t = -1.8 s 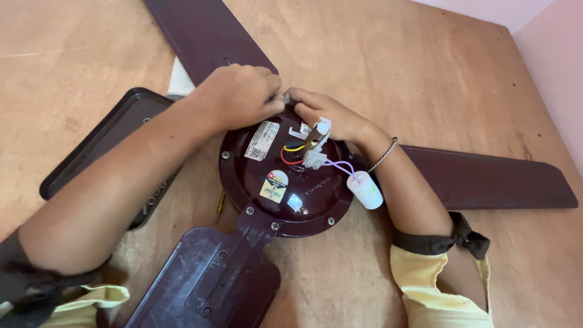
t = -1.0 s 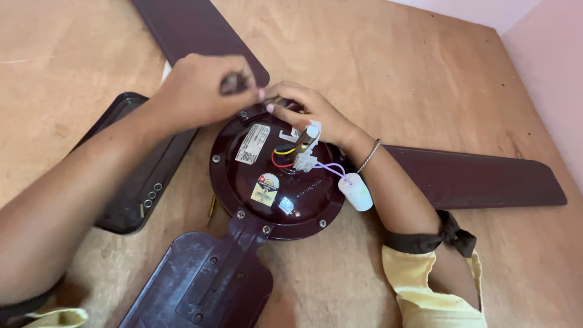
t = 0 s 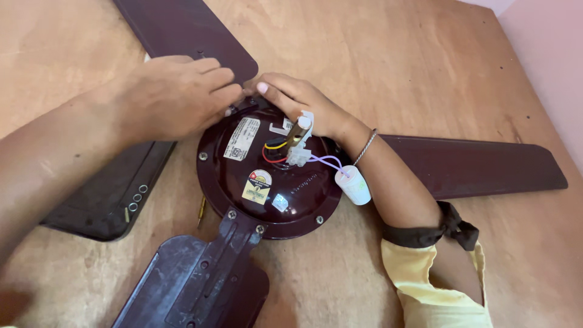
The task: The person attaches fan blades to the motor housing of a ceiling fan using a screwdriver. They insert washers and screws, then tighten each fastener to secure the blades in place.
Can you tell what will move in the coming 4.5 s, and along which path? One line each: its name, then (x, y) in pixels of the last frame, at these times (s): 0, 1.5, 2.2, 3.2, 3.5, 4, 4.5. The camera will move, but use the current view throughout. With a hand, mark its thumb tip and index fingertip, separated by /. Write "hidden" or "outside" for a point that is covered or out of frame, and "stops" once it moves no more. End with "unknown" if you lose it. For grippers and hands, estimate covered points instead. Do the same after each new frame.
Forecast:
yellow screwdriver: (202, 209) (202, 209) (202, 209) (177, 209) (160, 184) (191, 14) (220, 36)
maroon fan blade: (184, 32) (176, 27) (179, 34) (180, 34) (177, 30) (208, 28) (158, 15)
left hand: (223, 117)/(220, 101) (153, 121)/(139, 127) (166, 135)/(146, 124) (198, 183)/(190, 159) (189, 177)/(171, 166) (212, 39)/outside (236, 62)/(202, 1)
right hand: (261, 84)/(249, 94) (256, 97)/(245, 93) stops

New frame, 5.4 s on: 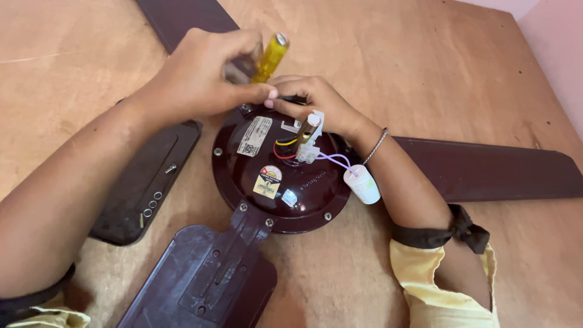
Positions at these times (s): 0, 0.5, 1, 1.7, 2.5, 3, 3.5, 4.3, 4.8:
yellow screwdriver: (267, 66) (253, 52) (245, 66) (259, 50) (266, 70) (270, 66) (262, 63) (271, 54) (243, 25)
maroon fan blade: (187, 18) (181, 22) (181, 22) (169, 17) (180, 26) (166, 11) (154, 11) (155, 18) (225, 81)
left hand: (271, 93)/(254, 67) (269, 77)/(236, 60) (277, 94)/(266, 50) (290, 70)/(261, 37) (294, 89)/(285, 59) (255, 72)/(281, 57) (254, 69)/(269, 60) (265, 73)/(259, 42) (252, 39)/(233, 23)

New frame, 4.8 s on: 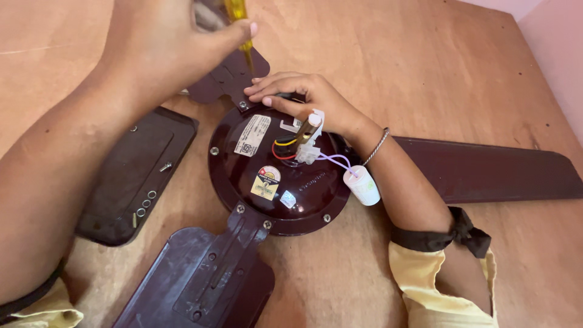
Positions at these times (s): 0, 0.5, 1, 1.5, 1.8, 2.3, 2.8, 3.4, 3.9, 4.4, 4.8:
yellow screwdriver: (240, 18) (236, 33) (241, 35) (253, 50) (243, 45) (238, 45) (249, 49) (244, 51) (238, 47) (175, 28) (182, 182)
maroon fan blade: (221, 77) (221, 84) (229, 86) (231, 86) (220, 80) (212, 66) (219, 76) (217, 73) (226, 85) (211, 48) (199, 38)
left hand: (249, 33)/(229, 16) (253, 41)/(222, 26) (254, 47)/(225, 29) (265, 40)/(253, 17) (244, 33)/(249, 15) (233, 17)/(226, 16) (246, 28)/(246, 21) (252, 29)/(238, 18) (248, 21)/(227, 14) (155, 31)/(143, 18) (185, 192)/(167, 183)

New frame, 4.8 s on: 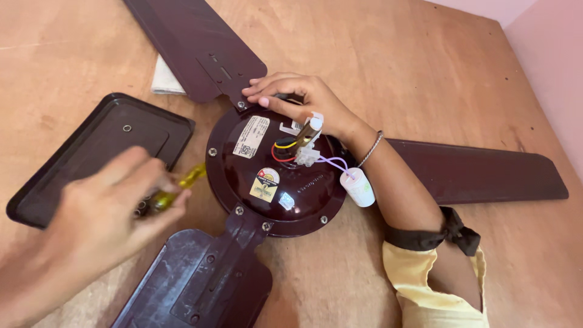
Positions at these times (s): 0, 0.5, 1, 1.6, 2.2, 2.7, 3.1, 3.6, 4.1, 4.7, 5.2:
yellow screwdriver: (178, 187) (188, 198) stops
maroon fan blade: (196, 41) (199, 44) (193, 39) (186, 37) (182, 25) (181, 23) (182, 27) stops
left hand: (180, 197)/(163, 188) (208, 140)/(205, 128) (239, 114)/(242, 101) (253, 106)/(237, 98) (235, 109)/(249, 100) (244, 109)/(240, 94) (250, 107)/(225, 93) (233, 106)/(246, 100) (246, 102)/(222, 94) (246, 106)/(220, 86) (242, 110)/(232, 97)

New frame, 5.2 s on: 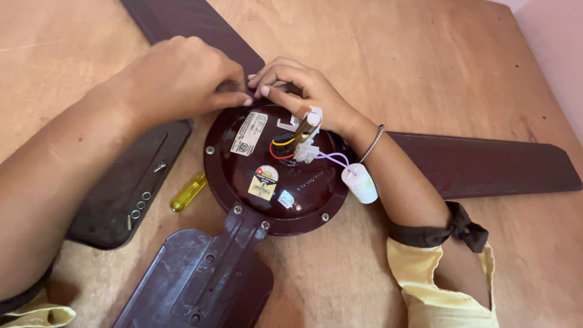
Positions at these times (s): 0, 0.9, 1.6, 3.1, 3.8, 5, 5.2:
maroon fan blade: (182, 20) (189, 30) (188, 29) (184, 31) outside outside outside
small silver screw: (159, 167) (159, 167) hidden (158, 165) (247, 76) (263, 72) (261, 78)
left hand: (243, 102)/(233, 88) (239, 106)/(239, 93) (236, 76)/(219, 88) (157, 173)/(162, 158) (245, 78)/(243, 65) (254, 81)/(258, 73) (257, 86)/(255, 81)
right hand: (265, 92)/(262, 94) (266, 94)/(263, 95) (265, 93)/(263, 96) (264, 96)/(265, 96) (280, 94)/(270, 94) (284, 95)/(268, 76) (285, 93)/(270, 78)

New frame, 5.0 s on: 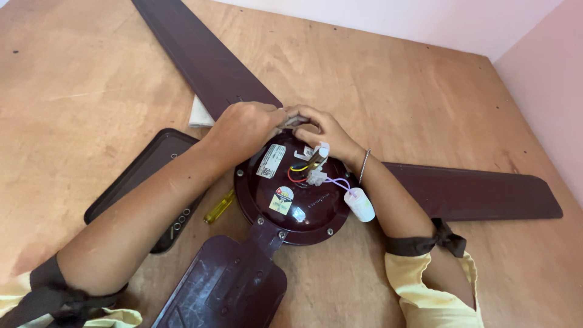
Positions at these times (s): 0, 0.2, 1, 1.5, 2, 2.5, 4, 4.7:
small silver screw: (284, 118) (283, 123) (284, 126) (284, 121) (280, 130) (285, 130) hidden hidden
left hand: (277, 125)/(280, 119) (279, 129)/(278, 125) (280, 130)/(286, 119) (283, 124)/(278, 117) (274, 129)/(284, 124) (284, 134)/(279, 128) (288, 131)/(274, 125) (281, 129)/(287, 131)

